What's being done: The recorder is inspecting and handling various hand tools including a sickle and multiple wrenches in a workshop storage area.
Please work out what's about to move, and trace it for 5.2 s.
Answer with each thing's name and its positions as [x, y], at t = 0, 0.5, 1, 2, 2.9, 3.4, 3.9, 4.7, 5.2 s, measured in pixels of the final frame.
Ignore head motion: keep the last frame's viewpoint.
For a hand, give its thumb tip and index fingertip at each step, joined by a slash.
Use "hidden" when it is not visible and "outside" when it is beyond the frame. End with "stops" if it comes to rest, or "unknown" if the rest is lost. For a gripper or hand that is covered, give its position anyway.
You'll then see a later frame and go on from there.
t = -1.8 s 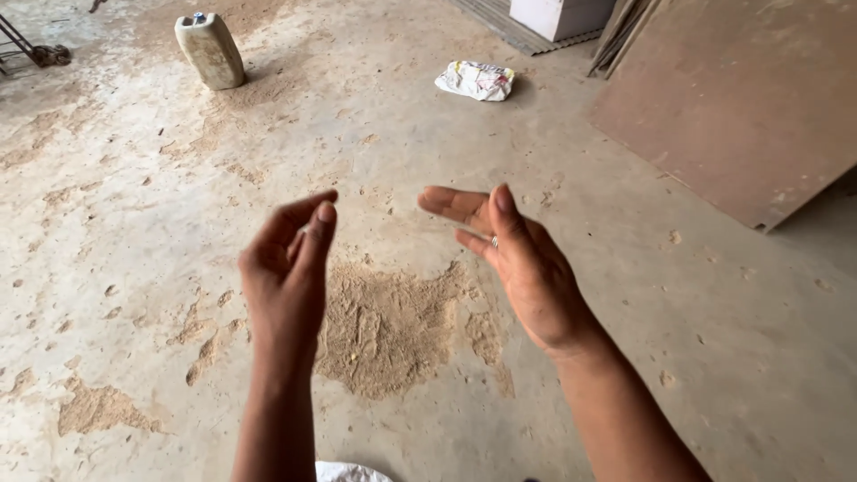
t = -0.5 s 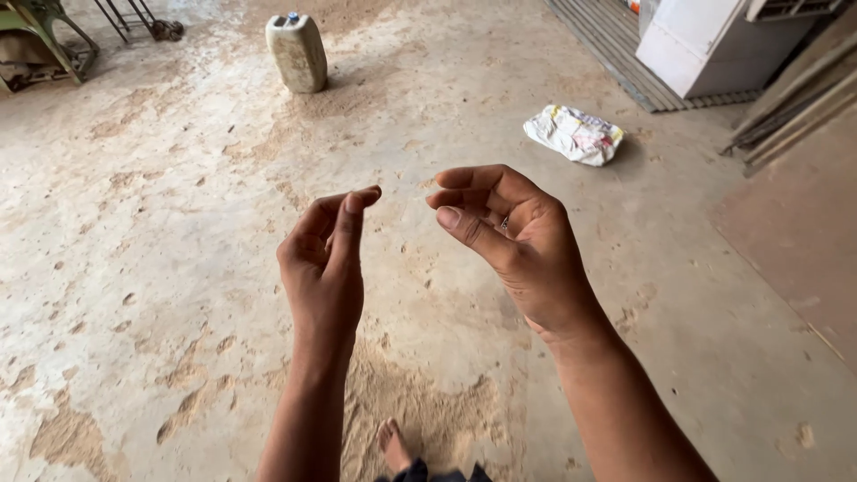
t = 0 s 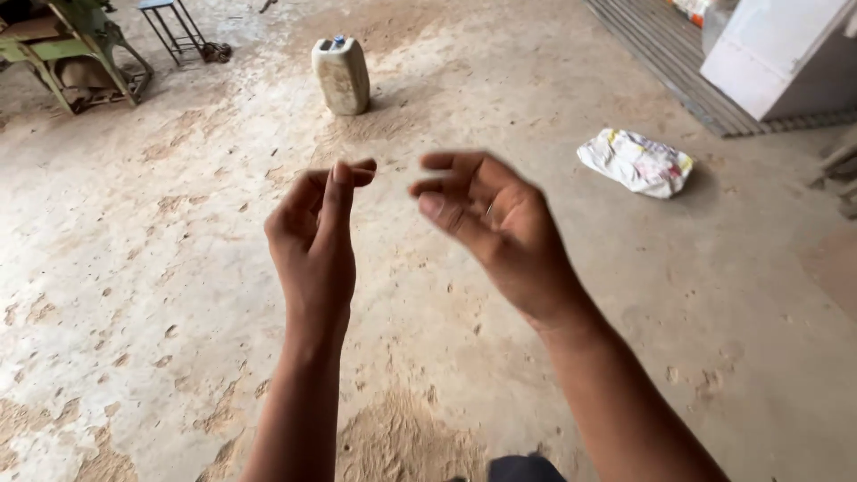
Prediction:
left hand: [341, 167]/[366, 176] [283, 154]/[288, 148] [250, 145]/[249, 133] [300, 95]/[300, 96] [302, 90]/[284, 83] [252, 94]/[228, 76] [203, 76]/[180, 57] [122, 29]/[145, 38] outside/[156, 17]
right hand: [425, 206]/[422, 174] [322, 165]/[313, 138] [266, 144]/[253, 112] [323, 92]/[303, 86] [321, 68]/[297, 74] [265, 93]/[245, 92] [219, 64]/[202, 70] [157, 27]/[136, 22] outside

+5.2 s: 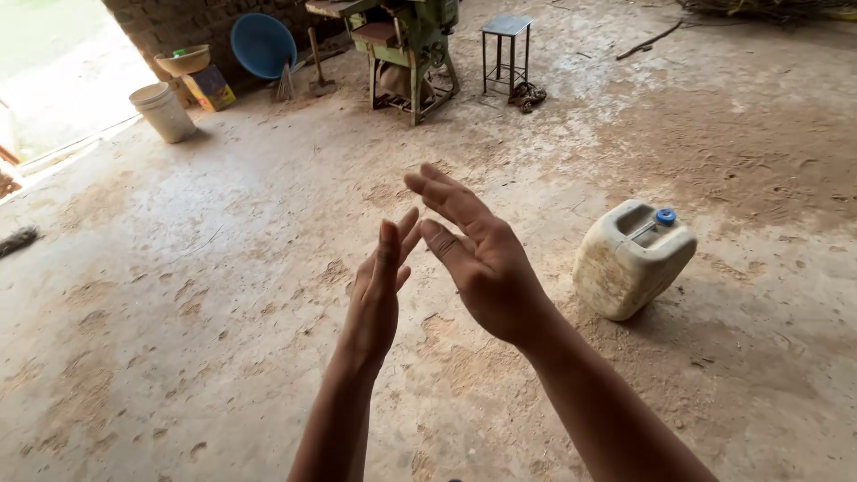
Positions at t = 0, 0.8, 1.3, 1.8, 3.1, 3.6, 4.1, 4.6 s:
left hand: [383, 233]/[412, 211] [392, 104]/[438, 97] [436, 64]/[472, 61] [466, 25]/[486, 12] [547, 14]/[563, 7] [560, 18]/[576, 2] [551, 19]/[574, 15] [541, 14]/[574, 14]
right hand: [427, 225]/[409, 176] [464, 137]/[450, 126] [487, 100]/[480, 88] [498, 57]/[494, 47] [577, 32]/[571, 24] [593, 22]/[589, 14] [586, 30]/[584, 22] [571, 23]/[582, 15]

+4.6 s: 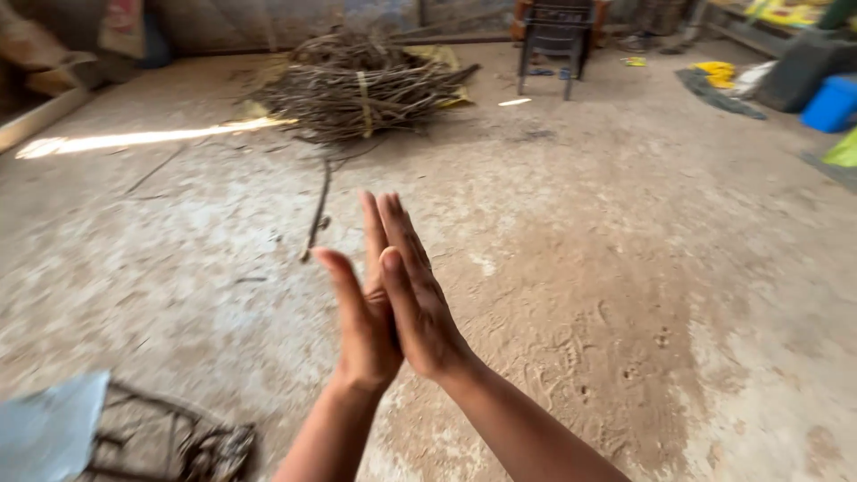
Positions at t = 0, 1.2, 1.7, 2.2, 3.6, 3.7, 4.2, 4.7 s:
left hand: [316, 257]/[365, 194] [433, 162]/[473, 125] [451, 115]/[479, 82] [445, 90]/[466, 58] [719, 118]/[735, 102] [736, 115]/[755, 104] outside outside
right hand: [397, 260]/[387, 200] [499, 156]/[492, 130] [499, 120]/[500, 107] [490, 95]/[488, 79] [763, 106]/[753, 89] [792, 97]/[785, 73] outside outside

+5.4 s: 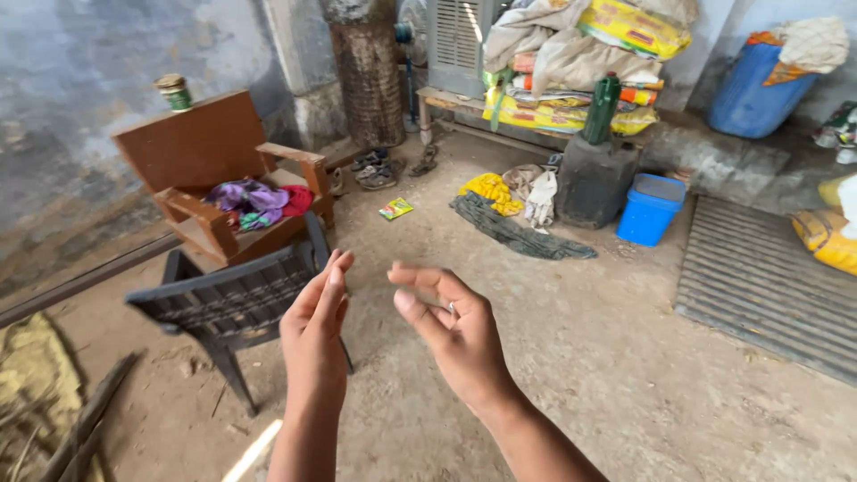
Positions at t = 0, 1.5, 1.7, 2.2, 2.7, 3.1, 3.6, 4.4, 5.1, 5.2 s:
left hand: [332, 279]/[345, 260] [384, 207]/[388, 201] [391, 204]/[397, 201] [397, 217]/[403, 217] [388, 207]/[390, 203] [396, 191]/[404, 193] [435, 173]/[447, 181] [462, 165]/[462, 167] [456, 150]/[459, 153] [446, 147]/[449, 150]
right hand: [403, 299]/[395, 280] [495, 210]/[487, 203] [499, 214]/[491, 205] [507, 212]/[498, 205] [492, 193]/[483, 184] [512, 185]/[501, 178] [554, 182]/[542, 175] [561, 165]/[549, 161] [560, 147]/[548, 144] [549, 141]/[536, 140]

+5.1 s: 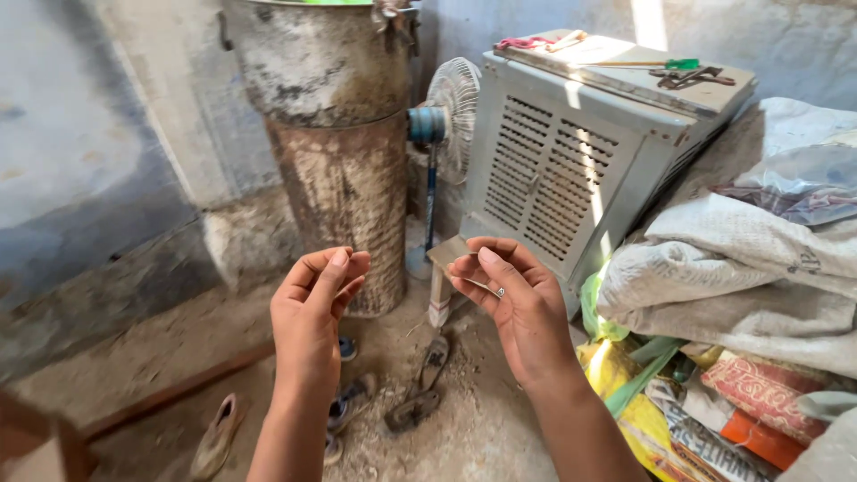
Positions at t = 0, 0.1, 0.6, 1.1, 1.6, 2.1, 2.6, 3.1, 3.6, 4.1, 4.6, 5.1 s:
metal offset ring spanner: hidden hidden [577, 110] [577, 110] [577, 110] [551, 112] [527, 115] [519, 107] [512, 117] [546, 162] [502, 183] [559, 237]
left hand: [337, 258]/[348, 255] [325, 250]/[336, 248] [298, 199]/[309, 198] [318, 153]/[331, 157] [498, 98]/[505, 105] [523, 106]/[518, 108] [516, 128]/[519, 115] [474, 79]/[483, 81] [458, 78]/[470, 84] [472, 106]/[489, 111] [443, 122]/[460, 132] [534, 137]/[553, 151]
right hand: [492, 257]/[476, 248] [475, 246]/[460, 239] [436, 217]/[422, 211] [432, 171]/[422, 167] [555, 114]/[544, 113] [535, 97]/[562, 87] [542, 90]/[547, 97] [529, 126]/[565, 67] [549, 121]/[548, 115] [557, 146]/[600, 137] [521, 210]/[531, 199] [589, 263]/[608, 255]

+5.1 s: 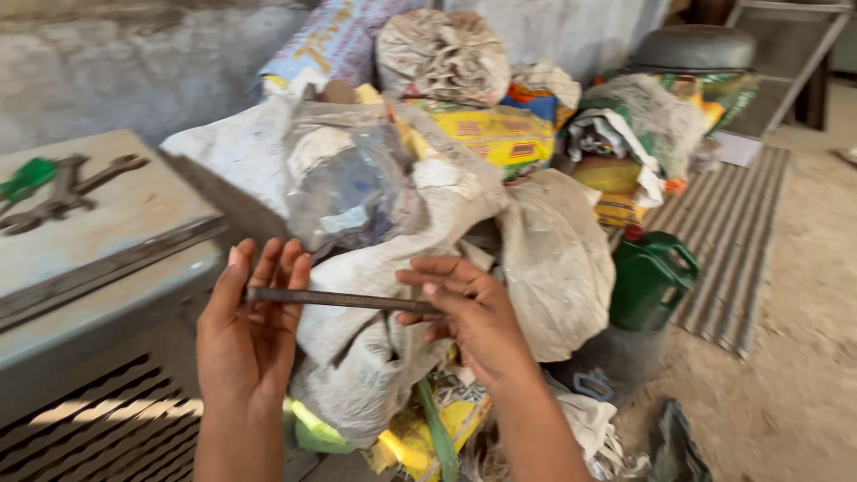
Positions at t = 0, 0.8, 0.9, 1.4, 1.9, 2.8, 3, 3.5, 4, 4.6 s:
metal offset ring spanner: [351, 300] [412, 265] [423, 267] [447, 265] [471, 366] outside outside hidden hidden hidden
left hand: [230, 254]/[255, 248] [342, 224]/[366, 226] [348, 224]/[376, 235] [361, 192]/[414, 216] [416, 251]/[456, 291] [702, 452]/outside outside outside unknown
right hand: [426, 284]/[417, 266] [491, 267]/[490, 258] [492, 274]/[493, 266] [497, 303]/[493, 280] outside/[560, 441] unknown

